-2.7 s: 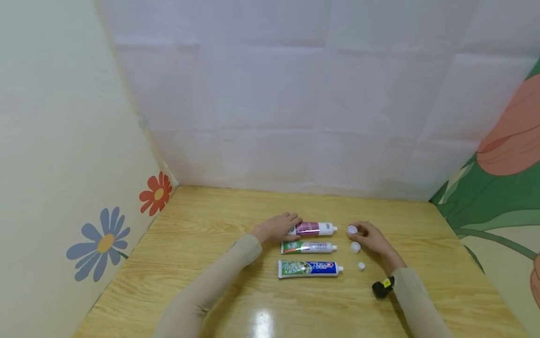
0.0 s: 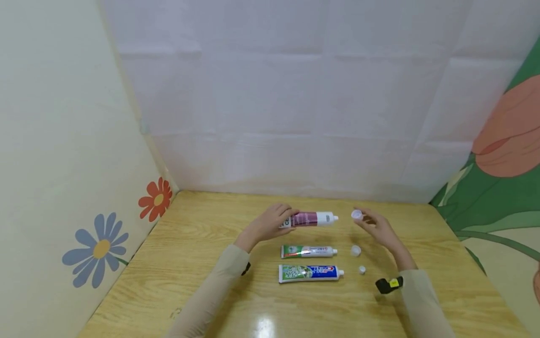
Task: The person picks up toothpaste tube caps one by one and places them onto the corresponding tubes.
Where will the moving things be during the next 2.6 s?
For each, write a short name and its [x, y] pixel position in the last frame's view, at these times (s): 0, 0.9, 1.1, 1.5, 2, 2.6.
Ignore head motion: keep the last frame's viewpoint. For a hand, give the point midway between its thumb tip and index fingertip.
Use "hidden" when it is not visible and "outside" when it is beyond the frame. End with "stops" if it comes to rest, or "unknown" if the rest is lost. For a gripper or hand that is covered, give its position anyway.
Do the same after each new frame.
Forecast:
large white toothpaste cap: [356, 215] [354, 212] [354, 212] [350, 210] stops
right hand: [346, 214] [345, 213] [345, 212] [341, 209] [337, 210] [337, 209]

